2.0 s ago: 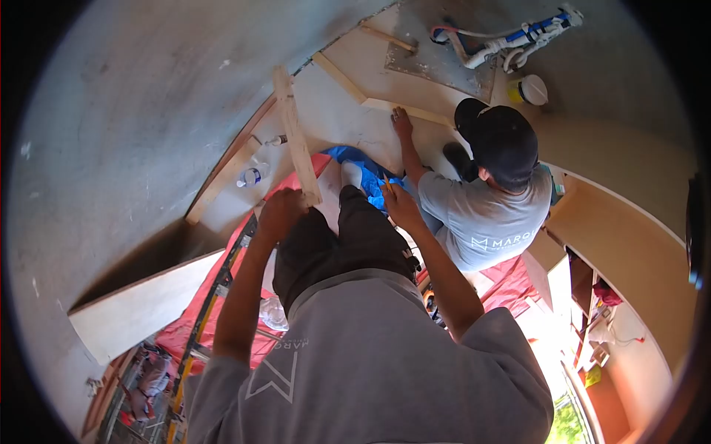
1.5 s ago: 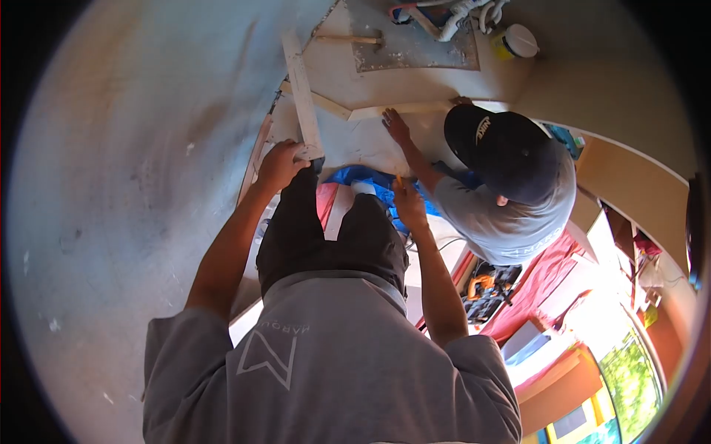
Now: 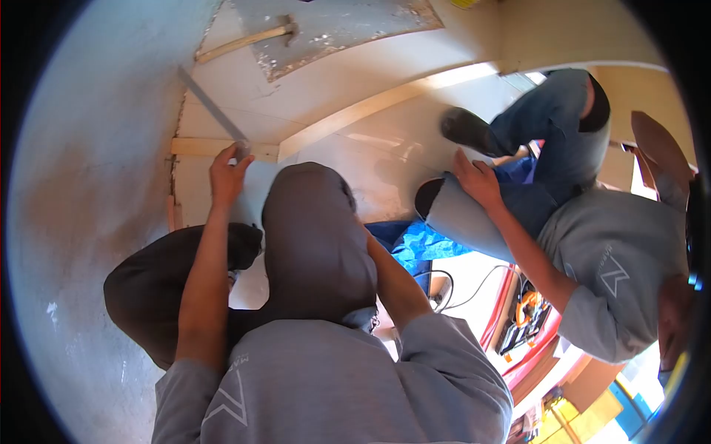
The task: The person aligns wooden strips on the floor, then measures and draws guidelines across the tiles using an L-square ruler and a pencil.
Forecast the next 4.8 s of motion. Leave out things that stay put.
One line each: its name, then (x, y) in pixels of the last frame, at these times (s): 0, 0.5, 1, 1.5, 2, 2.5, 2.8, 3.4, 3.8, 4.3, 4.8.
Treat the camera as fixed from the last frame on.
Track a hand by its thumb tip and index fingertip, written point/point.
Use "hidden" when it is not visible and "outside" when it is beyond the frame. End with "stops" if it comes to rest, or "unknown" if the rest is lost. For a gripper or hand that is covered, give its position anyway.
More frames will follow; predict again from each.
metal L-square ruler: (218, 113) (237, 125) (232, 119) (277, 127) (297, 171) (271, 197) (275, 198) (277, 203) (277, 205) (276, 204) (270, 201)
yellow pencil: (359, 222) (345, 168) (308, 153) (315, 133) hidden hidden hidden hidden hidden hidden hidden
left hand: (251, 158)/(238, 145) (267, 182)/(257, 167) (271, 167)/(256, 152) (281, 171)/(279, 161) (293, 209)/(296, 204) (293, 234)/(294, 233) (299, 237)/(302, 231) (301, 240)/(304, 236) (305, 242)/(307, 238) (304, 239)/(306, 236) (294, 239)/(297, 238)
right hand: (331, 208)/(333, 207) (341, 176)/(346, 172) (294, 175)/(295, 160) (314, 151)/(304, 126) (343, 224)/(335, 215) (346, 261)/(342, 253) (370, 252)/(369, 240) (468, 211)/(476, 197) stops

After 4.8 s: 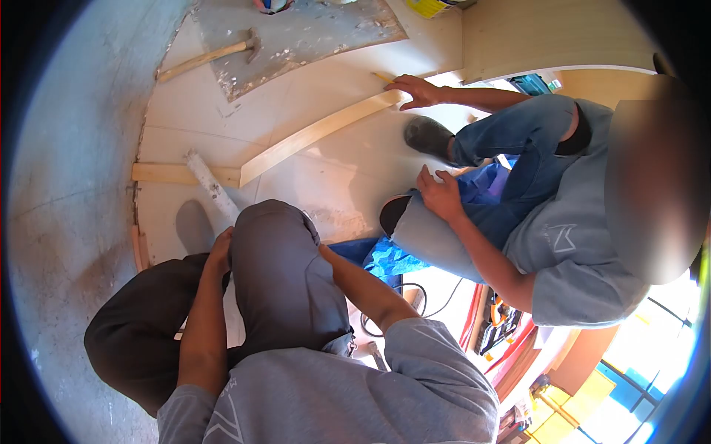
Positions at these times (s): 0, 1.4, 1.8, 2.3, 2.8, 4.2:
metal L-square ruler: (216, 191) (221, 181) (249, 168) (271, 148) (249, 136) (196, 186)
yellow pencil: hidden hidden hidden (310, 203) (282, 173) (306, 162)
left hand: (242, 233)/(245, 232) (249, 222)/(251, 228) (251, 212)/(253, 214) (247, 222)/(248, 221) (258, 213)/(255, 205) (210, 195)/(218, 196)
right hand: (428, 191)/(428, 180) (291, 234)/(283, 225) (304, 215)/(293, 206) (314, 199)/(303, 188) (288, 173)/(279, 161) (289, 163)/(282, 163)

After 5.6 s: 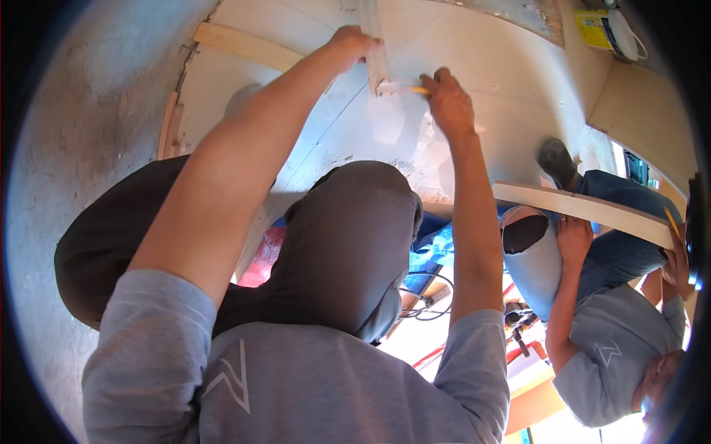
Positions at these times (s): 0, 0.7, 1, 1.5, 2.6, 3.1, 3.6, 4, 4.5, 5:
metal L-square ruler: (375, 47) (384, 49) (381, 49) (380, 49) hidden hidden (375, 46) (377, 39) (377, 32) (373, 30)
yellow pencil: (416, 90) (419, 81) (418, 82) (419, 76) hidden hidden (452, 55) (370, 64) (366, 42) (363, 44)
left hand: (384, 42)/(379, 40) (375, 36)/(367, 31) (372, 38)/(360, 32) (372, 35)/(357, 26) unknown
right hand: (431, 92)/(424, 81) (439, 83)/(417, 65) (437, 82)/(413, 67) (434, 81)/(415, 60) unknown

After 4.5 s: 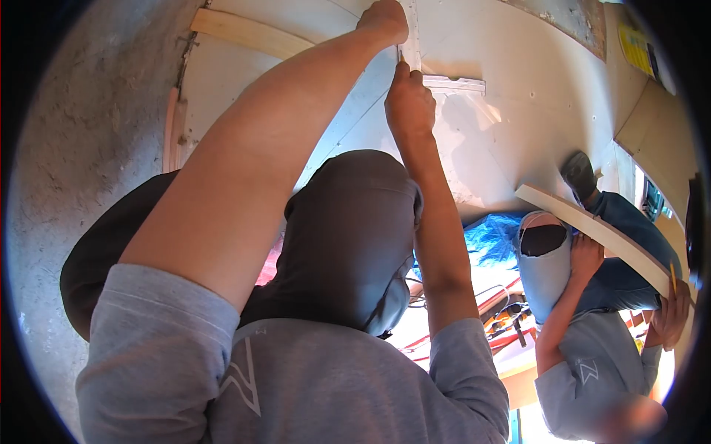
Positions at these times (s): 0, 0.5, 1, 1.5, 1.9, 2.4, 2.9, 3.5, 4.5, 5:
metal L-square ruler: (412, 40) (409, 38) (409, 36) (408, 37) (408, 35) (408, 35) (405, 35) (408, 29) (407, 18) (458, 57)
yellow pencil: (401, 57) (398, 59) (401, 89) (399, 97) (415, 96) (449, 55) (429, 74) (398, 58) (430, 49) (457, 103)
left hand: (394, 21)/(384, 10) (392, 18)/(382, 7) (392, 15)/(379, 1) (393, 18)/(377, 0) (393, 19)/outside (400, 29)/outside (400, 26)/(378, 1) (400, 14)/outside (400, 26)/outside (409, 96)/(402, 95)
right hand: (398, 83)/(402, 73) (392, 81)/(399, 75) (401, 119)/(405, 101) (402, 127)/(403, 105) (419, 127)/(415, 100) (430, 95)/(438, 67) (430, 106)/(433, 79) (396, 88)/(401, 73) (440, 78)/(433, 60) (444, 145)/(453, 131)

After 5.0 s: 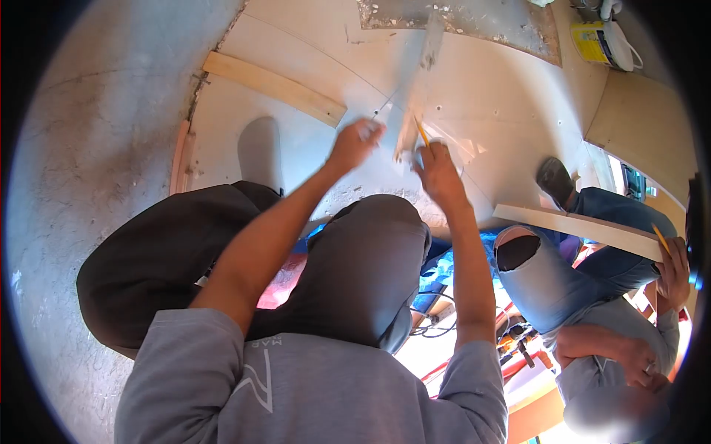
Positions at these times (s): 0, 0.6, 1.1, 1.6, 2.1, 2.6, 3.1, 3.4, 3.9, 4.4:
metal L-square ruler: (419, 94) (383, 135) (390, 128) (386, 126) (384, 126) (382, 125) (380, 123) (380, 117) stops
yellow pencil: (422, 132) (399, 179) (400, 175) (400, 175) (397, 175) (397, 176) (394, 151) (375, 138) (373, 127) (373, 139)
left hand: (384, 131)/(380, 133) (383, 167)/(381, 170) (374, 168)/(379, 142) (378, 171)/(386, 145) (376, 170)/(384, 144) (375, 169)/(382, 142) (382, 174)/(380, 144) (373, 172)/(374, 159) (372, 174)/(369, 176) (373, 176)/(368, 176)
right hand: (416, 168)/(422, 155) (409, 203)/(407, 193) (405, 201)/(403, 189) (404, 202)/(402, 188) (405, 199)/(400, 185) (404, 199)/(399, 184) (398, 177)/(397, 163) (381, 158)/(385, 149) (377, 145)/(380, 138) (381, 159)/(382, 147)

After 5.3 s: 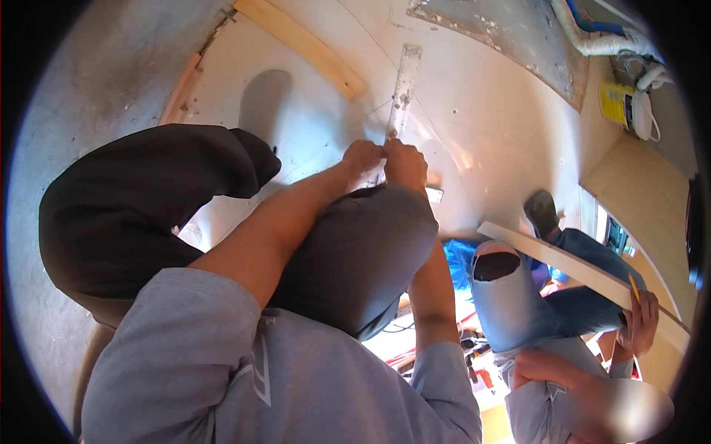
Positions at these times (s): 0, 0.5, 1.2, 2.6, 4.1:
metal L-square ruler: (399, 111) (397, 107) (395, 106) (456, 139) (459, 123)
yellow pencil: (391, 134) (401, 90) (400, 73) (469, 176) (475, 158)
left hand: (376, 161)/(373, 161) (377, 160)/(386, 135) (375, 162)/(386, 135) (384, 195)/(396, 184) (416, 150)/(433, 137)
right hand: (393, 148)/(396, 144) (406, 110)/(407, 99) (404, 93)/(405, 90) (437, 185)/(456, 184) (444, 167)/(464, 163)

